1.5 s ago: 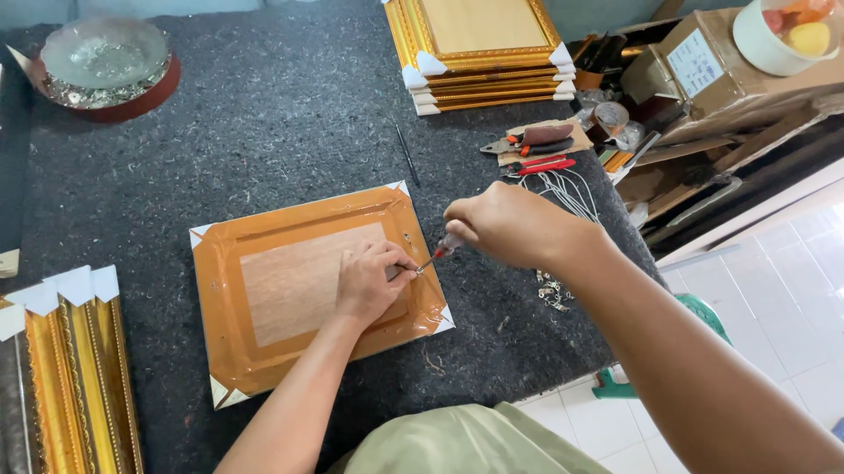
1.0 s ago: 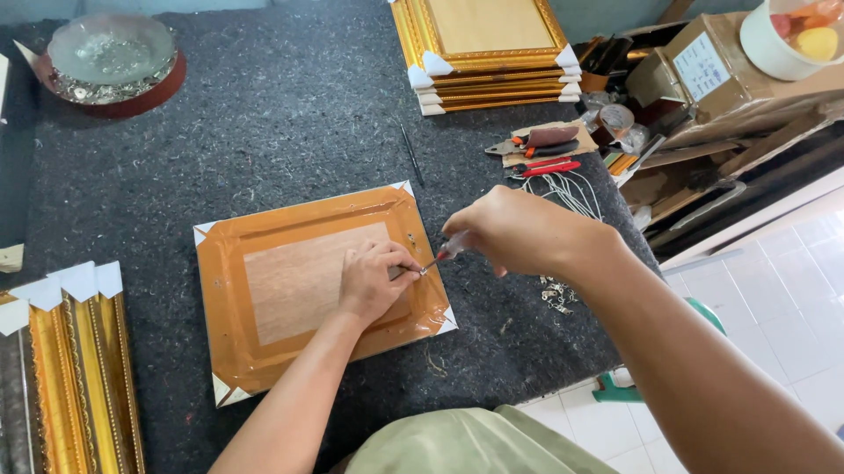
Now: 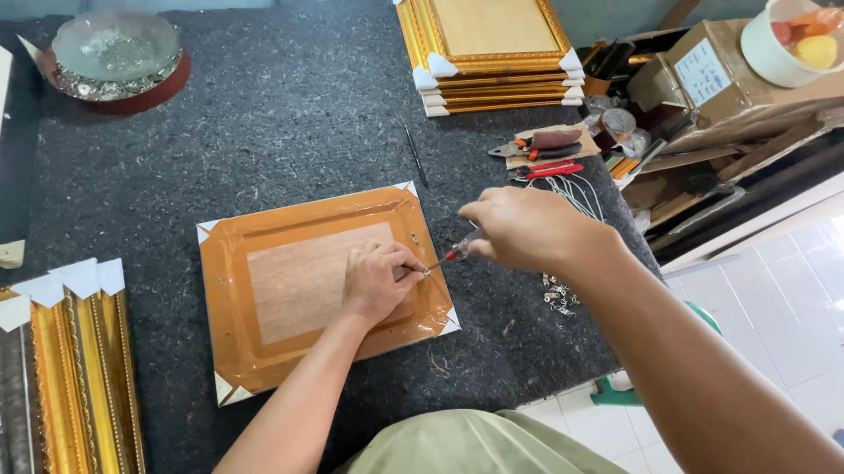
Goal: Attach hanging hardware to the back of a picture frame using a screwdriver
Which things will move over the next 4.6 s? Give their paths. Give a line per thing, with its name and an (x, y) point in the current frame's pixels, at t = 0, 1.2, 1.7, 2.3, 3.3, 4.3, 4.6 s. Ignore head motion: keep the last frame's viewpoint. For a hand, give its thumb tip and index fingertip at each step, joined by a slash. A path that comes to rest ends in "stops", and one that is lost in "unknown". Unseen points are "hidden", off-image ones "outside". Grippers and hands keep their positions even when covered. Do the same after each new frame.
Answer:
right hand: (477, 239)/(465, 231) (472, 241)/(474, 231) (464, 231)/(476, 249) (474, 234)/(491, 255) (490, 245)/(469, 246) (460, 231)/(486, 241) (481, 240)/(451, 237)

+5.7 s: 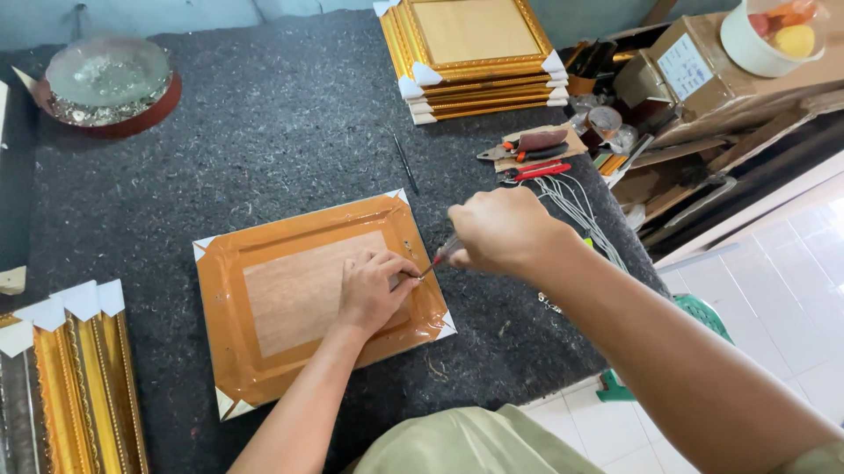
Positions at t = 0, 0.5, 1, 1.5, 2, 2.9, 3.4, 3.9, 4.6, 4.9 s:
right hand: (460, 257)/(463, 235) (458, 229)/(475, 243) (462, 247)/(458, 255) (479, 252)/(453, 257) (472, 259)/(447, 253) (466, 252)/(442, 261) (469, 260)/(446, 263) (463, 248)/(471, 235) (473, 248)/(458, 240) (462, 244)/(467, 252)

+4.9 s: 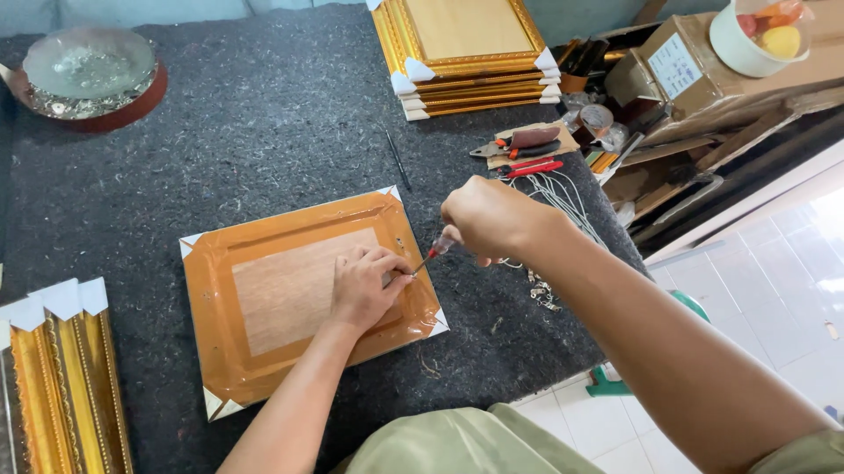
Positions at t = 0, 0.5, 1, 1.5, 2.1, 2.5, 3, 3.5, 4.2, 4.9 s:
right hand: (456, 240)/(461, 248) (460, 248)/(446, 263) (476, 242)/(450, 246) (459, 243)/(460, 235) (449, 228)/(479, 236) (446, 240)/(454, 255) (467, 236)/(446, 244) (466, 232)/(452, 231) (455, 236)/(444, 252) (456, 240)/(439, 255)

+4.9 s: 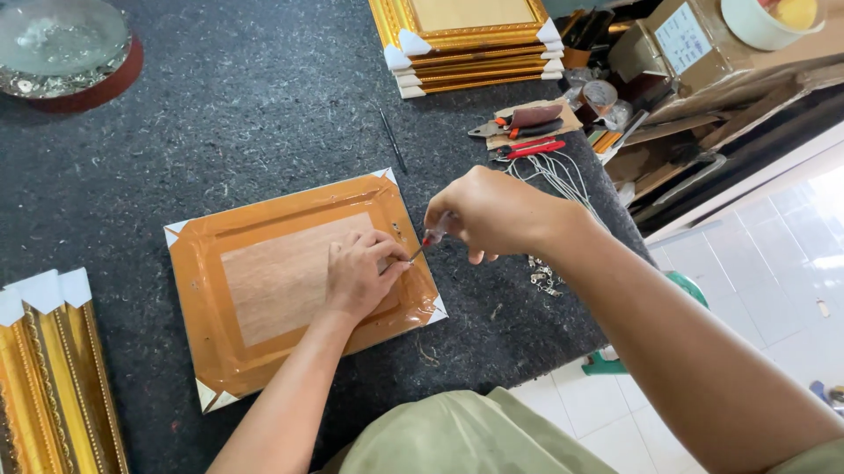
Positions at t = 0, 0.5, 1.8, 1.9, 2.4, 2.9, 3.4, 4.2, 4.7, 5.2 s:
right hand: (455, 230)/(438, 245) (470, 225)/(439, 229) (468, 235)/(455, 225) (460, 234)/(445, 239) (450, 228)/(444, 219) (445, 224)/(463, 235) (445, 211)/(450, 227) (441, 226)/(463, 223) (437, 209)/(463, 219) (438, 235)/(441, 249)

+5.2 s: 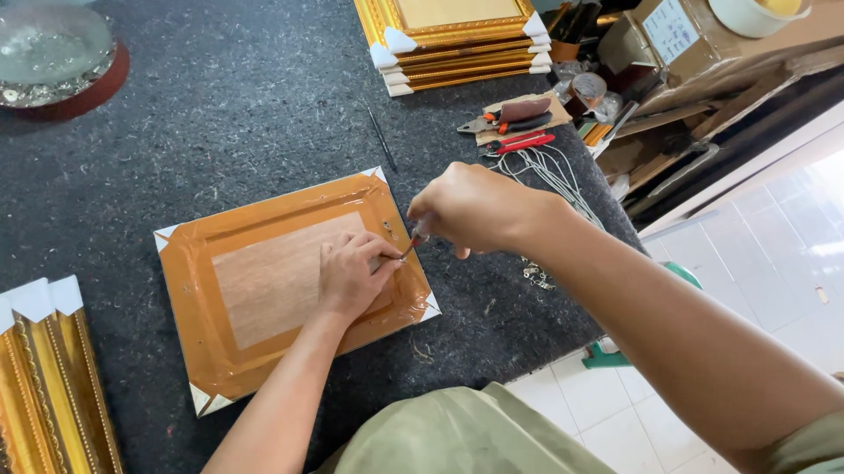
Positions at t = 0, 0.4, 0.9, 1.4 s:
right hand: (424, 231)/(427, 245) (436, 226)/(446, 214) (421, 219)/(467, 213) (421, 209)/(446, 229)

